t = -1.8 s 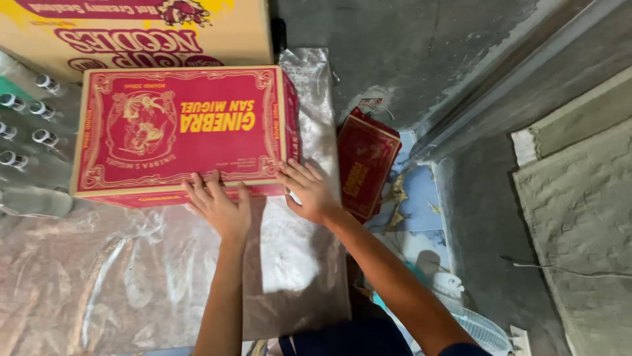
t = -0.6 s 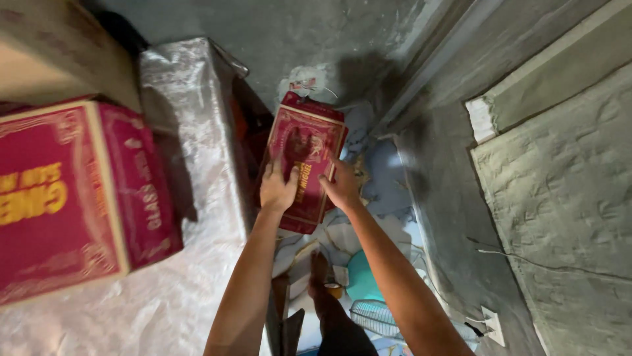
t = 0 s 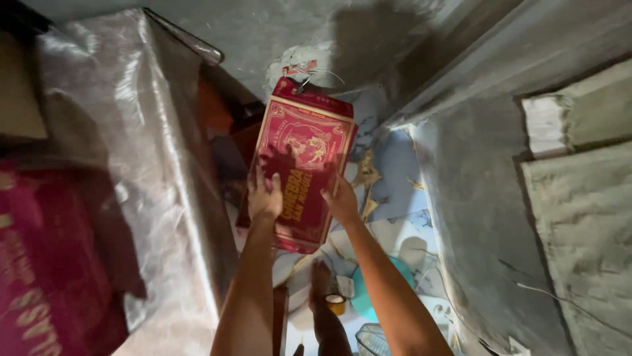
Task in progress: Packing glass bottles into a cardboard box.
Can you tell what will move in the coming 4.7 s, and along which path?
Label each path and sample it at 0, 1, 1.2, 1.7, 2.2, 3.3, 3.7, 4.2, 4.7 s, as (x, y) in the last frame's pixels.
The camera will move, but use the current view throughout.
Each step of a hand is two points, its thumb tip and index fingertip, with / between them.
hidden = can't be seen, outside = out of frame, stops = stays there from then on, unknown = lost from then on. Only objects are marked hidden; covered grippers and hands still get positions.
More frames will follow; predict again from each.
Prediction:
red Ginebra San Miguel cardboard box: (300, 170) (308, 180) (310, 182) (306, 204) (295, 202) (283, 214) (284, 232) (299, 288) (305, 318)
left hand: (276, 175)/(256, 164) (275, 189)/(259, 176) (276, 192)/(254, 178) (277, 214)/(249, 202) (268, 217)/(244, 212) (254, 230)/(225, 218) (242, 242)/(204, 222) (225, 273)/(153, 230) (213, 285)/(154, 230)
right hand: (321, 189)/(325, 167) (331, 202)/(346, 187) (335, 204)/(345, 189) (332, 221)/(347, 201) (323, 218)/(338, 197) (316, 230)/(335, 203) (331, 241)/(357, 204) (373, 259)/(414, 206) (386, 258)/(437, 203)

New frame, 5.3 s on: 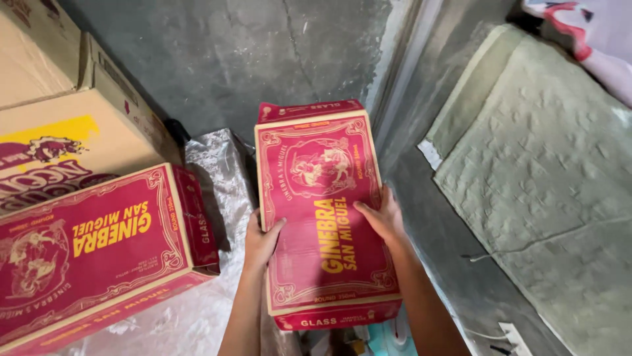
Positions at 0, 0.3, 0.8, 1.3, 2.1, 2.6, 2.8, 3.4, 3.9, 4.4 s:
red Ginebra San Miguel cardboard box: (324, 213) (318, 219) (309, 243) (314, 270) (272, 334) outside outside outside outside outside
left hand: (283, 220)/(267, 207) (272, 221)/(258, 208) (266, 232)/(257, 218) (270, 255)/(260, 230) (233, 294)/(227, 271) (204, 304)/(192, 285) (196, 308)/(186, 302) (188, 311)/(189, 283) (248, 317)/(253, 281) (289, 312)/(284, 289)
right hand: (356, 203)/(380, 183) (350, 207)/(371, 186) (353, 231)/(371, 215) (362, 282)/(381, 265) outside/(338, 342) outside outside outside outside (265, 352)/(298, 335)

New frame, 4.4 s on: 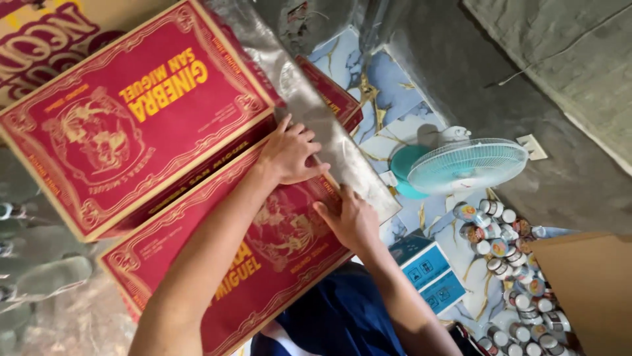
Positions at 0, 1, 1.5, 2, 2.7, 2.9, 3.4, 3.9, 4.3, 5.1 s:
red Ginebra San Miguel cardboard box: (237, 252) (226, 252) (228, 255) (233, 255) (227, 253) (221, 250) (225, 252) (228, 244) (232, 238) (230, 234)
left hand: (329, 168)/(314, 151) (327, 160)/(293, 161) (327, 159)/(294, 160) (324, 152)/(296, 155) (327, 150)/(294, 154) (321, 148)/(304, 146) (348, 247)/(344, 207) (340, 238)/(330, 198) (337, 247)/(324, 210) (277, 300)/(251, 262)
right hand: (315, 204)/(339, 188) (328, 193)/(336, 208) (329, 195)/(340, 206) (309, 161)/(310, 165) (333, 210)/(346, 203) (335, 205)/(342, 201) (347, 204)/(346, 198) (340, 224)/(338, 200) (333, 235)/(338, 194) (322, 258)/(336, 200)

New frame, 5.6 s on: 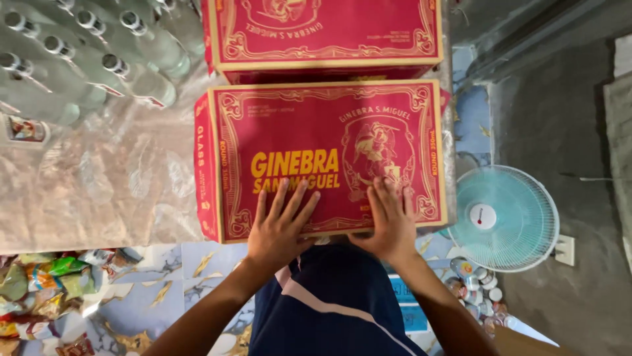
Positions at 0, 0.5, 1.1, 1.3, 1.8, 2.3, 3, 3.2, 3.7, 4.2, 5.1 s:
left hand: (315, 239)/(317, 192) (316, 238)/(316, 191) (291, 242)/(285, 195) (267, 245)/(260, 201) (244, 214)/(207, 184) (216, 198)/(229, 196) (231, 198)/(214, 192) (230, 199)/(215, 192) (234, 207)/(226, 200) (237, 210)/(222, 203) (230, 125)/(219, 101)
right hand: (349, 231)/(373, 186) (311, 238)/(322, 182) (327, 229)/(336, 186) (329, 232)/(337, 188) (287, 245)/(282, 203) (222, 214)/(213, 193) (196, 129)/(215, 115) (201, 157)/(223, 141) (215, 208)/(229, 188) (200, 173)/(230, 153) (231, 104)/(233, 97)

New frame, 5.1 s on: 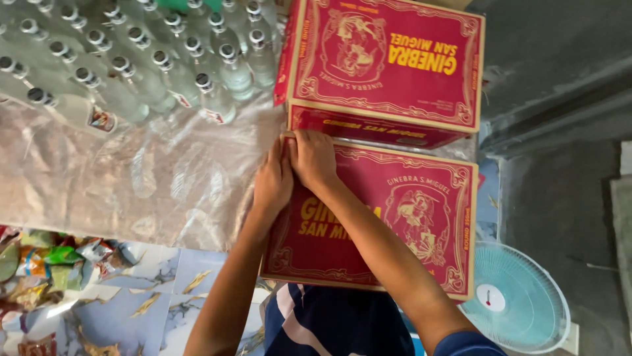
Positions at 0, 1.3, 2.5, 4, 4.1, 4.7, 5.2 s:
red Ginebra San Miguel cardboard box: (370, 215) (362, 217) (360, 213) (352, 224) stops
left hand: (286, 157)/(279, 135) (287, 137)/(283, 133) (357, 146)/(353, 145) (454, 213)/(471, 195) (465, 211)/(477, 192) (461, 242)/(444, 228) (471, 246)/(461, 233)
right hand: (290, 139)/(293, 133) (418, 150)/(432, 157) (380, 149)/(389, 152) (462, 203)/(454, 195) (462, 220)/(454, 214) (453, 235)/(445, 236) (443, 234)/(476, 246)

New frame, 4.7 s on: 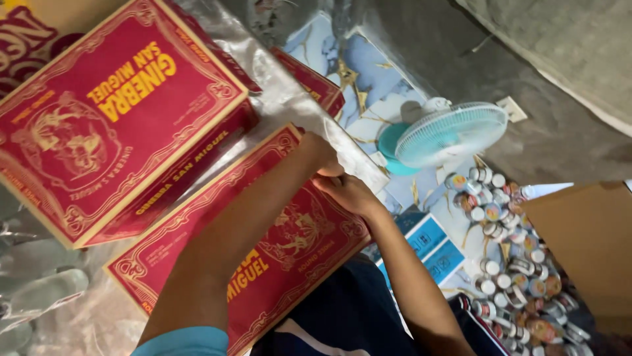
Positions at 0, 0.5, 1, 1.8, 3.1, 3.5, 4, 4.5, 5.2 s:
red Ginebra San Miguel cardboard box: (242, 247) (239, 247) (240, 249) (236, 251) (237, 261) (234, 258) (239, 241) (235, 233) (238, 233)
left hand: (338, 170)/(322, 167) (349, 165)/(338, 158) (343, 174)/(329, 167) (342, 171)/(332, 169) (331, 295)/(325, 239) (320, 272)/(317, 244) (313, 263)/(305, 234) (310, 257)/(304, 226) (284, 282)/(265, 254)
right hand: (318, 180)/(324, 177) (313, 184)/(351, 162) (319, 181)/(338, 175) (316, 186)/(340, 176) (315, 184)/(343, 160) (318, 246)/(307, 227) (338, 251)/(318, 221) (337, 245)/(317, 218) (330, 243)/(312, 230)

